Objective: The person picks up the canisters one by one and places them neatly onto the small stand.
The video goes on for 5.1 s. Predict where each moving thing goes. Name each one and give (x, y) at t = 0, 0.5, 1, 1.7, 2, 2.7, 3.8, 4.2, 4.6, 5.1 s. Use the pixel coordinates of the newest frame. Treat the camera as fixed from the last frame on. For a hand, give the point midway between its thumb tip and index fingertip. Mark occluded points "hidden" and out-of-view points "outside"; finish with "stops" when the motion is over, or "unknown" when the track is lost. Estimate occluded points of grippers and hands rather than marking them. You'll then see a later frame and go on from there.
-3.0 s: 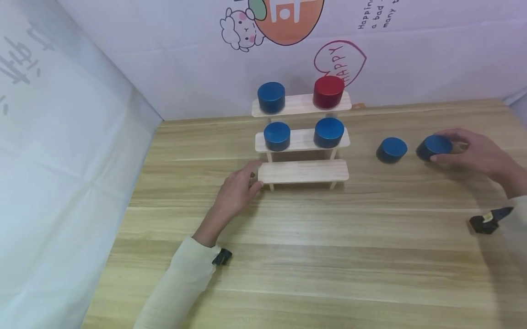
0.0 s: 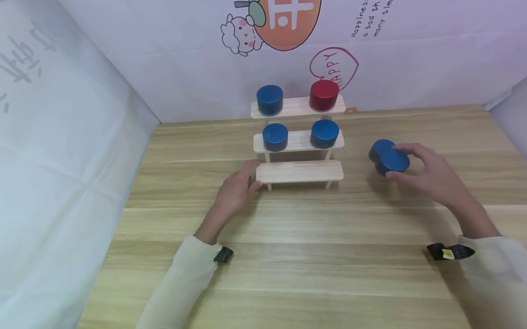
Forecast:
blue round metal canister: (393, 163) (381, 163) (367, 168) (345, 168) (335, 169) (306, 179) (282, 171) stops
right hand: (396, 161) (383, 162) (369, 167) (346, 166) (335, 168) (308, 178) (284, 169) (282, 169) (283, 170) (291, 169)

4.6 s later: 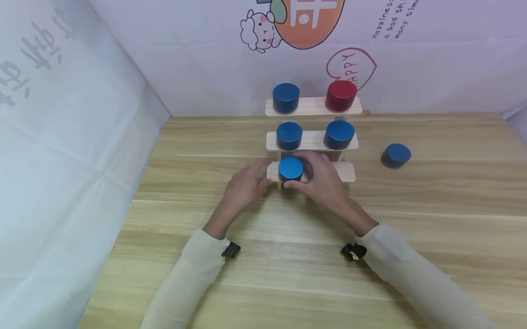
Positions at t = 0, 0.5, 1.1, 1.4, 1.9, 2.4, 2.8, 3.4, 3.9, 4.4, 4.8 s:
right hand: (295, 169) (304, 169) (327, 170) (337, 172) (364, 169) (379, 170) (396, 166) (417, 164) (437, 164) (441, 164) (440, 156)

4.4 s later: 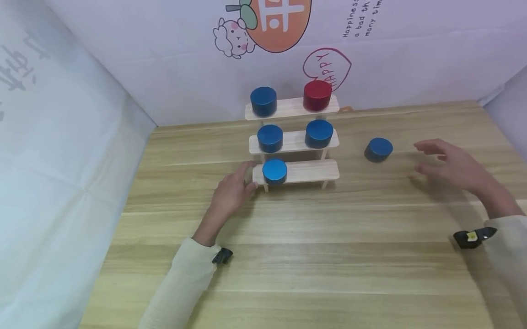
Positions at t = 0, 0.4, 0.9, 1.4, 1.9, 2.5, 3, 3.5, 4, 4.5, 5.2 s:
blue round metal canister: (379, 150) (379, 150) (379, 150) (379, 150) (377, 150) (375, 151) (378, 147) (374, 148) (369, 155) (363, 159) (350, 163)
right hand: (421, 155) (419, 147) (403, 144) (391, 146) (384, 147) (381, 150) (384, 144) (381, 147) (374, 153) (367, 158) (353, 162)

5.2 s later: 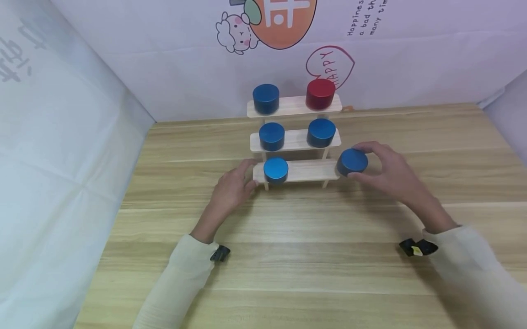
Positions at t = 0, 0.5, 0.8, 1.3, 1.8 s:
blue round metal canister: (352, 163) (338, 165) (330, 166) (325, 167) (323, 166)
right hand: (355, 162) (341, 164) (333, 164) (329, 165) (326, 166)

